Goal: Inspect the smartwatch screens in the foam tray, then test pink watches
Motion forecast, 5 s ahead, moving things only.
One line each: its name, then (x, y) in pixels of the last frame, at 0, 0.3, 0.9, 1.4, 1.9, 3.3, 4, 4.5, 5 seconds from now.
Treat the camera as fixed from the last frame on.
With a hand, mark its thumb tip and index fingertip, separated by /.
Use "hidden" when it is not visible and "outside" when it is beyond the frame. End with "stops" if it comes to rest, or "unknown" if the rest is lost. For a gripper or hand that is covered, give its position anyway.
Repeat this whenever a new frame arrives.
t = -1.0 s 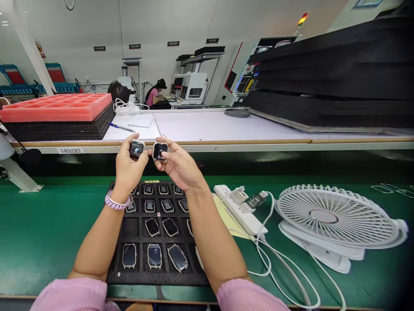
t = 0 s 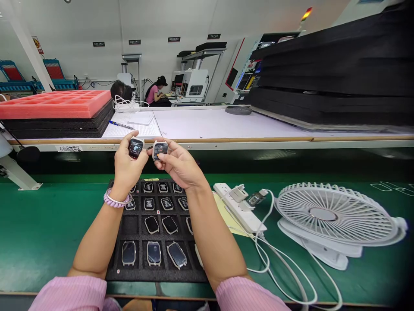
silver smartwatch with dark screen: (135, 148) (135, 148) (137, 148) (137, 148) (137, 147) (137, 147) (141, 148) (148, 147) (149, 148)
left hand: (144, 150)/(139, 132) (144, 151)/(139, 133) (145, 151)/(140, 134) (146, 150)/(141, 134) (146, 150)/(141, 133) (146, 150)/(141, 135) (150, 149)/(141, 135) (146, 149)/(147, 133) (146, 152)/(149, 136)
right hand: (156, 155)/(154, 140) (161, 155)/(152, 137) (161, 152)/(156, 137) (159, 152)/(155, 137) (161, 154)/(155, 137) (162, 154)/(157, 136) (163, 146)/(159, 135) (165, 147)/(162, 137) (164, 150)/(161, 138)

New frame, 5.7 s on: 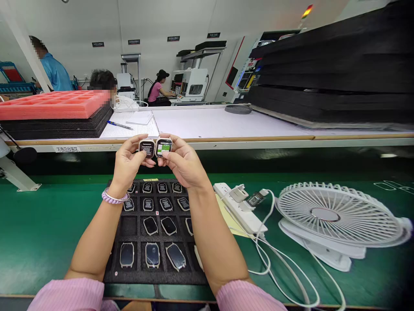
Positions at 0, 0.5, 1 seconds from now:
left hand: (148, 153)/(147, 137) (145, 145)/(147, 138) (148, 151)/(148, 138)
right hand: (160, 154)/(159, 137) (168, 141)/(161, 137) (160, 147)/(161, 137)

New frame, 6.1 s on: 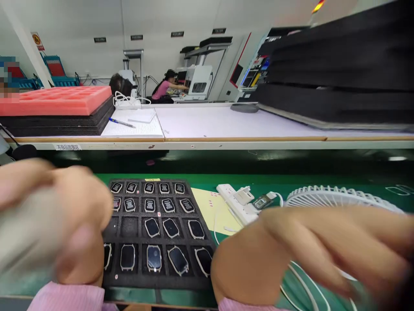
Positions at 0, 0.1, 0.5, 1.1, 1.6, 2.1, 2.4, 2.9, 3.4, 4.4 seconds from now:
silver smartwatch with dark screen: hidden (135, 153) (148, 145) (153, 145) (155, 146) (149, 118) (154, 103) (158, 108) (154, 149) (154, 176)
silver smartwatch with dark screen: hidden (301, 175) (174, 146) (171, 147) (172, 146) (170, 118) (177, 102) (189, 108) (179, 147) (179, 176)

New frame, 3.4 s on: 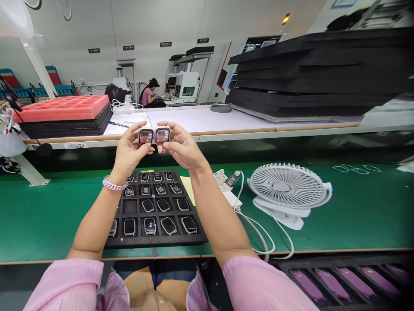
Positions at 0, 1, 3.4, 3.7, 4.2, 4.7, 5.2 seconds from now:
silver smartwatch with dark screen: (146, 136) (147, 155) hidden (114, 200) (115, 206) stops
silver smartwatch with dark screen: (162, 136) (162, 154) (140, 183) (128, 195) (127, 204) (129, 204) (131, 203)
silver smartwatch with dark screen: (148, 206) (148, 206) (148, 206) (149, 206) (149, 205) (150, 205) (141, 169)
silver smartwatch with dark screen: (163, 205) (163, 205) (163, 205) (163, 205) (163, 205) (163, 205) (157, 177)
left hand: (157, 145)/(147, 123) (154, 158)/(149, 142) unknown
right hand: (160, 145)/(157, 125) (163, 157)/(159, 145) (137, 186)/(141, 182) (134, 206)/(130, 188) (130, 212)/(129, 196) (163, 206)/(168, 204) (153, 177)/(155, 177)

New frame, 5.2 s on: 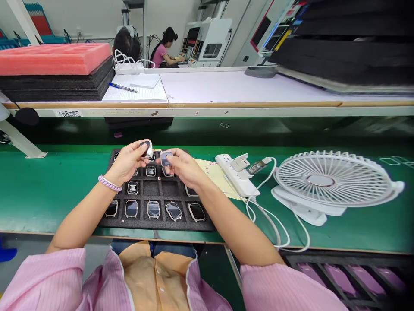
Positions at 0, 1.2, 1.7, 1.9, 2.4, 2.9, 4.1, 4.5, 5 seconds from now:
silver smartwatch with dark screen: (147, 149) (141, 163) (143, 163) (143, 163) (143, 163) (143, 163) (144, 164) (145, 162) (147, 160)
left hand: (154, 147)/(150, 145) (149, 166)/(144, 153) (150, 166)/(146, 154) stops
right hand: (160, 158)/(162, 158) (164, 164)/(152, 157) (166, 166)/(154, 157) (166, 165)/(154, 157) (166, 165)/(155, 157) (166, 165)/(154, 158) (166, 166)/(154, 158) (162, 160)/(157, 152) (162, 162)/(158, 155)

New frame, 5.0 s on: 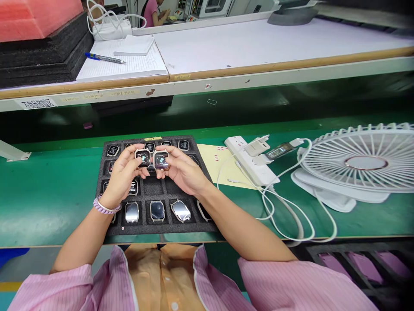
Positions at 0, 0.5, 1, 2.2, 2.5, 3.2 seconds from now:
left hand: (145, 159)/(143, 147) (148, 164)/(143, 150) stops
right hand: (162, 160)/(156, 149) (159, 166)/(156, 152) (160, 169)/(155, 153) (159, 163)/(158, 153) (160, 167)/(158, 153) (162, 167)/(158, 151)

